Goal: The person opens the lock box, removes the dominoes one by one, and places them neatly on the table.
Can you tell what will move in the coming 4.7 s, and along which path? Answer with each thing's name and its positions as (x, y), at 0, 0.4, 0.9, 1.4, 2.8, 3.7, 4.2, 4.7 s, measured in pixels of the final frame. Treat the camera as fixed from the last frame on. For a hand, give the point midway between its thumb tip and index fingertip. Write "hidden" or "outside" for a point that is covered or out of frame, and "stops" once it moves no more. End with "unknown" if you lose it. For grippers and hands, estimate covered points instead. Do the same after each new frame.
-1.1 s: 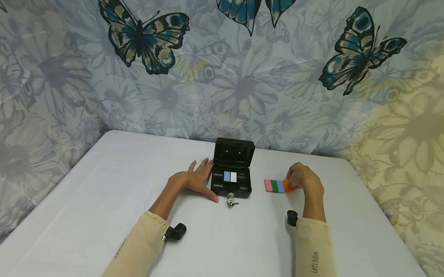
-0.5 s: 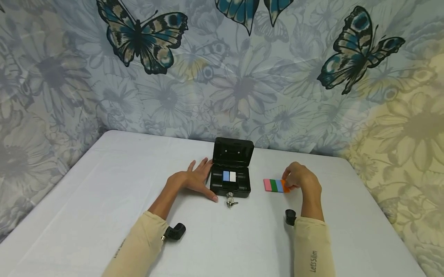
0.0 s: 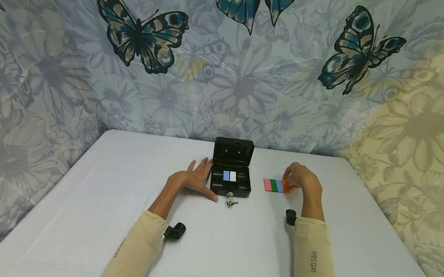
right hand: (293, 185) (293, 182) (285, 173) (269, 168) (236, 172) (232, 169) (237, 167) (234, 173)

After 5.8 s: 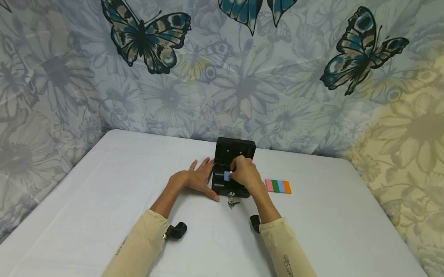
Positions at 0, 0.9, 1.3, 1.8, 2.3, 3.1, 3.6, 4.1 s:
white domino: (231, 175) (236, 169) (239, 167) (240, 166) (242, 166) (243, 166) (249, 164) (264, 165)
right hand: (236, 173) (241, 165) (245, 163) (246, 163) (246, 162) (248, 162) (254, 161) (267, 161)

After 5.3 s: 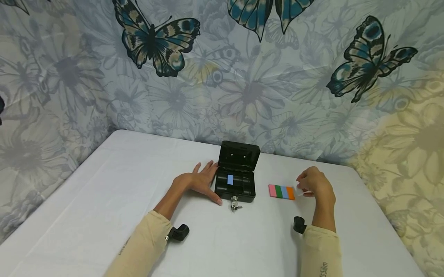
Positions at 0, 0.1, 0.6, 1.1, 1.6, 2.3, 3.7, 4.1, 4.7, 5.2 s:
right hand: (305, 185) (305, 187) (305, 189) (305, 191) (305, 191) (302, 182) (261, 170) (249, 171) (237, 174) (237, 175)

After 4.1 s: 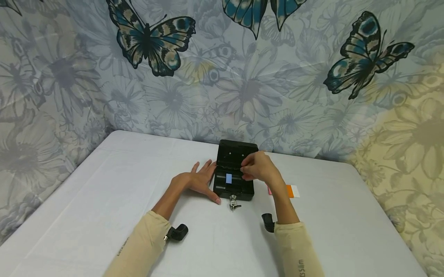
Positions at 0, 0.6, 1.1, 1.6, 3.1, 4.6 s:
light blue domino: (229, 178) (229, 178) (229, 178) (229, 178) (243, 169) (299, 184)
right hand: (247, 169) (236, 173) (235, 173) (234, 176) (249, 167) (309, 182)

